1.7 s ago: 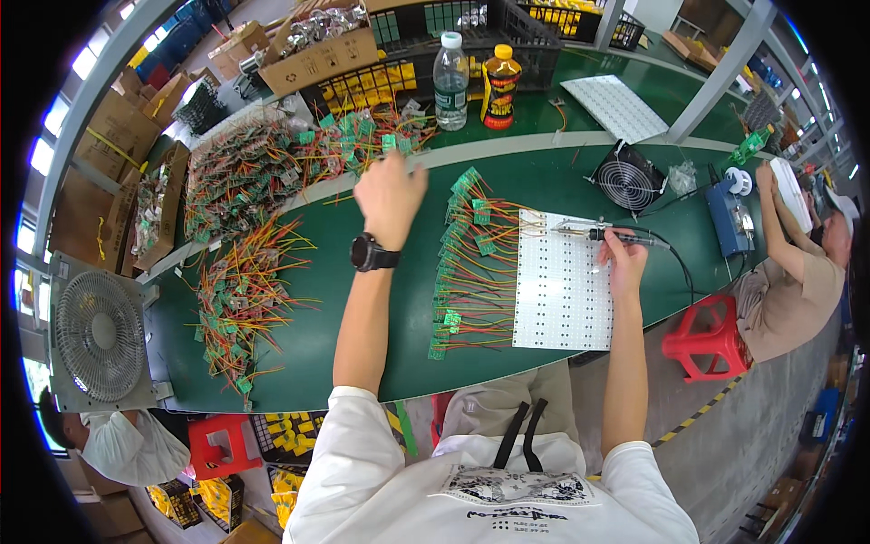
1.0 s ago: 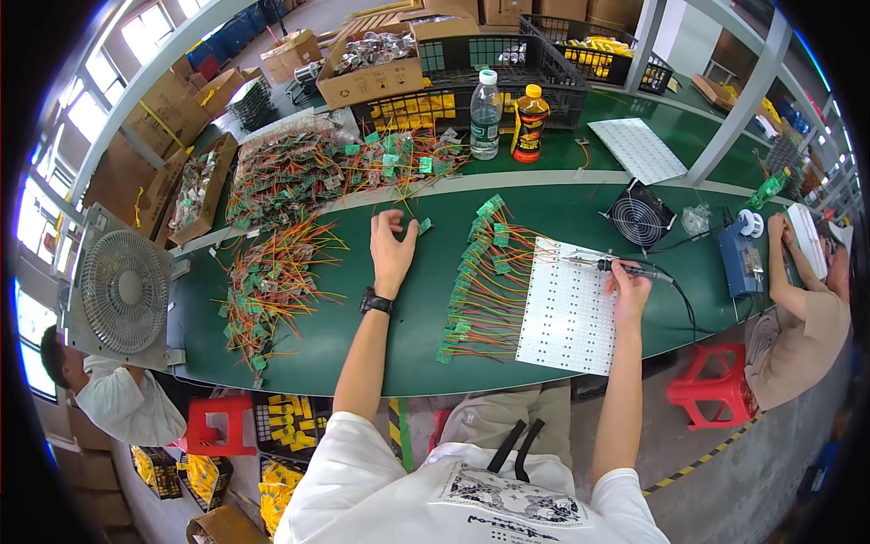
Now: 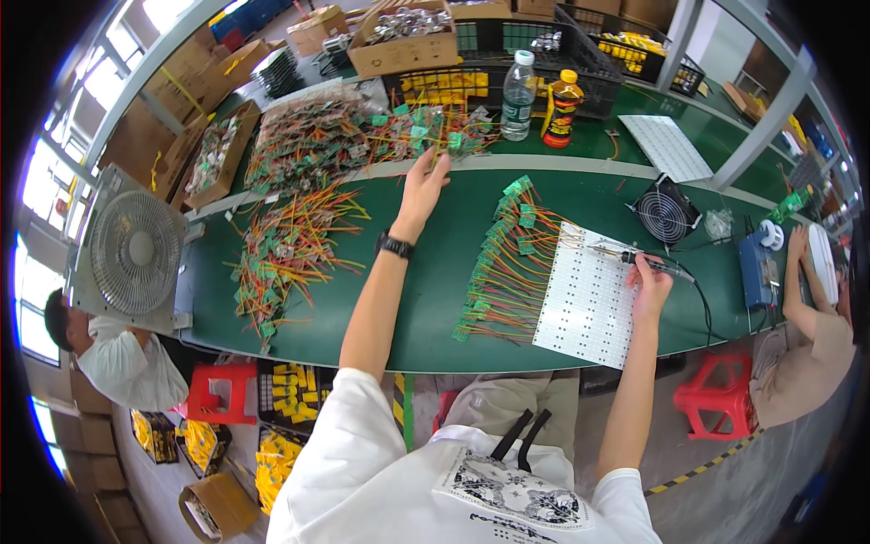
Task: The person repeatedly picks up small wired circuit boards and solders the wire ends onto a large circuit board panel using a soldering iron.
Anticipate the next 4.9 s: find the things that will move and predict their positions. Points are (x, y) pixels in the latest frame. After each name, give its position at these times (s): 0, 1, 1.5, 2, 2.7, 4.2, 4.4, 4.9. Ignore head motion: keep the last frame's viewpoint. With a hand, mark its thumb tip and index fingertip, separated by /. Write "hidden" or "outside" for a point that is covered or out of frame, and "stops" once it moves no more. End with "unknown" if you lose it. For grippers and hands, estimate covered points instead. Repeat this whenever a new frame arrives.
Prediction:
small green wired circuit board: hidden (326, 257) (395, 302) (371, 307) (426, 287) hidden hidden hidden
left hand: (443, 164)/(440, 156) (332, 253)/(330, 251) (363, 237)/(365, 225) (386, 311)/(369, 298) (427, 268)/(431, 265) (570, 250)/(569, 245) stops

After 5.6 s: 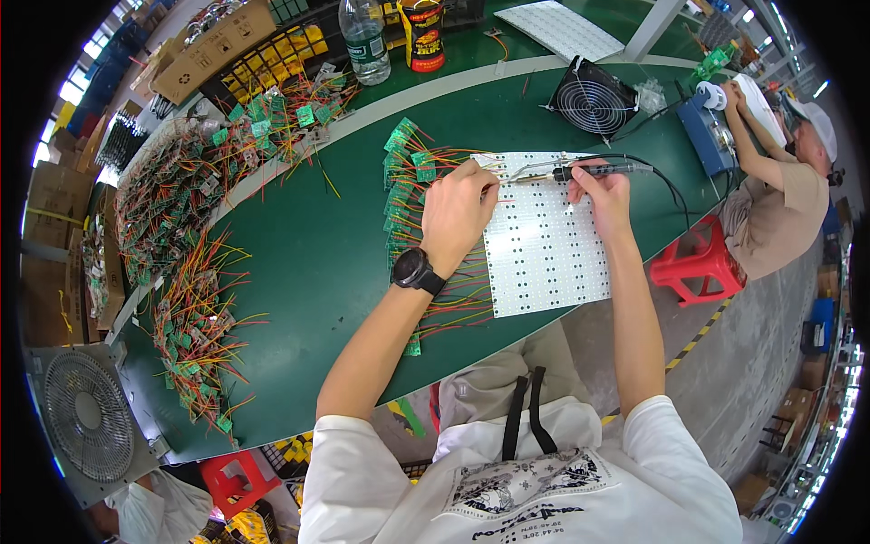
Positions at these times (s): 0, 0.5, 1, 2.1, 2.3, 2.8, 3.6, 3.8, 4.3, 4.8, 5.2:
small green wired circuit board: hidden hidden hidden hidden hidden hidden hidden hidden (293, 257) (334, 247) (332, 270)
left hand: (494, 189)/(492, 185) (505, 187)/(499, 184) (500, 196)/(495, 193) (494, 194)/(490, 189) (496, 194)/(493, 189) (502, 194)/(494, 171) (225, 326)/(217, 315) (217, 315)/(212, 307) (276, 261)/(284, 260) (301, 285)/(296, 256) (335, 269)/(338, 247)

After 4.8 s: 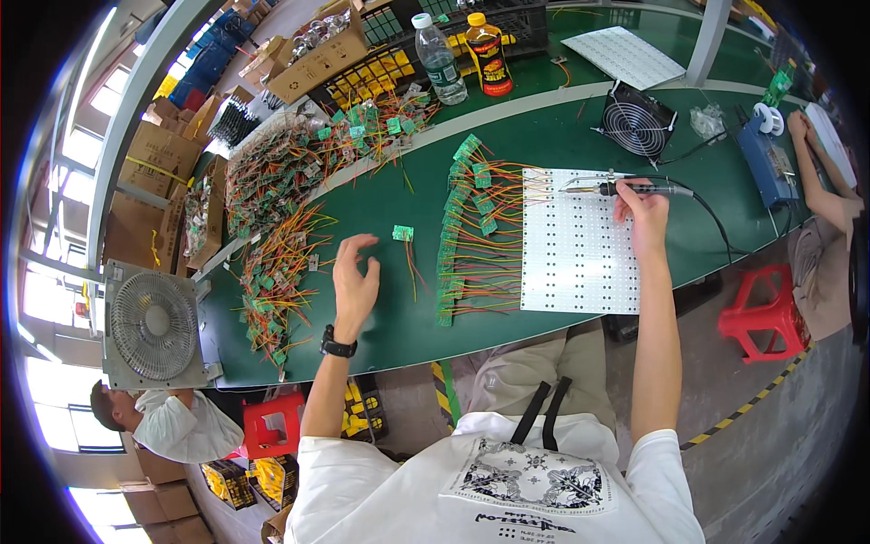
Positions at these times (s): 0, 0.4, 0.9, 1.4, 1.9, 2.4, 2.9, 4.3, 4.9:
small green wired circuit board: (402, 233) (398, 250) (351, 320) (392, 308) (484, 243) hidden hidden hidden hidden
left hand: (371, 257)/(371, 234) (401, 250)/(406, 233) (353, 327)/(357, 315) (386, 302)/(393, 300) (490, 223)/(495, 220) (528, 204)/(526, 203) (531, 214)/(529, 216) (534, 213)/(532, 209) (534, 213)/(532, 210)

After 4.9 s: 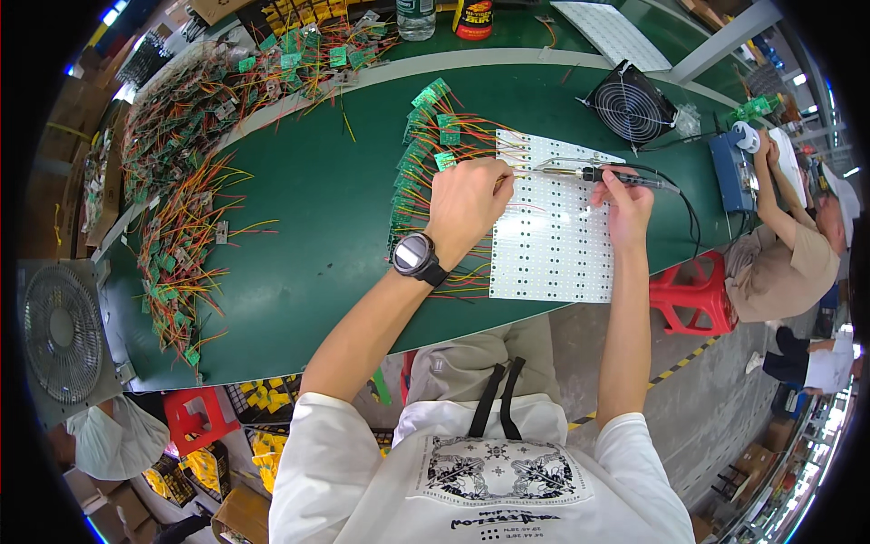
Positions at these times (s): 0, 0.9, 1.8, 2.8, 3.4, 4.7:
small green wired circuit board: (222, 231) (222, 231) (222, 231) (222, 231) (222, 231) (298, 299)
left hand: (506, 182)/(503, 177) (519, 181)/(509, 181) (515, 178)/(511, 176) (518, 178)/(512, 176) (317, 203)/(317, 183) (279, 289)/(294, 290)
right hand: (606, 174)/(603, 167) (622, 160)/(617, 156) (607, 183)/(602, 176) (610, 183)/(608, 175) (603, 176)/(603, 170) (603, 173)/(600, 168)

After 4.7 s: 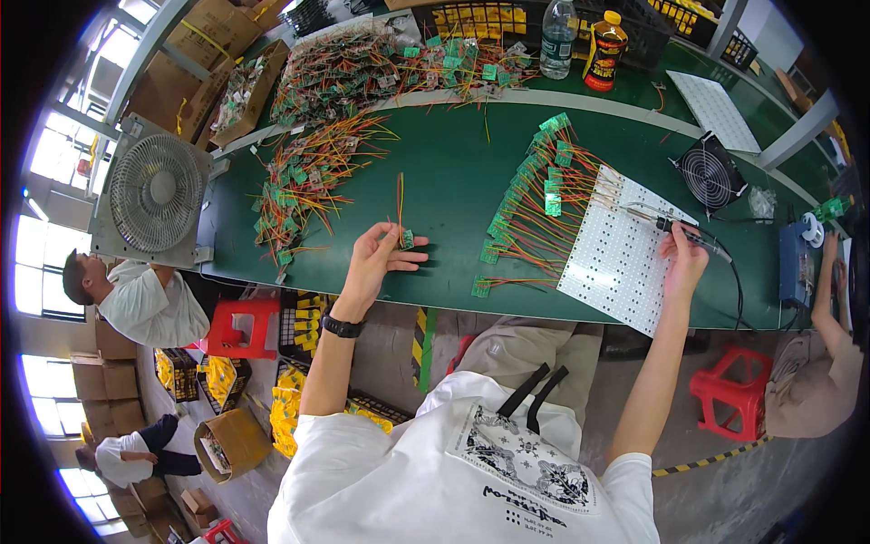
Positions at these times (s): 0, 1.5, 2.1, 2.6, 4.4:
left hand: (395, 225)/(405, 233) (603, 226)/(599, 217) (592, 227)/(588, 228) (598, 223)/(593, 218) (595, 223)/(592, 218)

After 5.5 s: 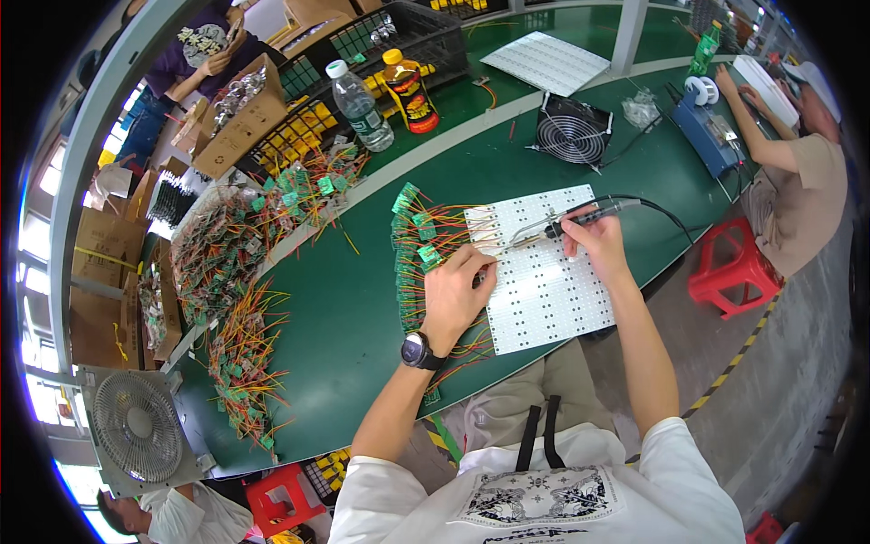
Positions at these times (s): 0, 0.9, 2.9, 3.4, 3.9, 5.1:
left hand: (494, 267)/(489, 263) (496, 262)/(491, 258) (404, 260)/(395, 248) (241, 337)/(229, 336) (229, 344)/(220, 344) (213, 317)/(204, 311)

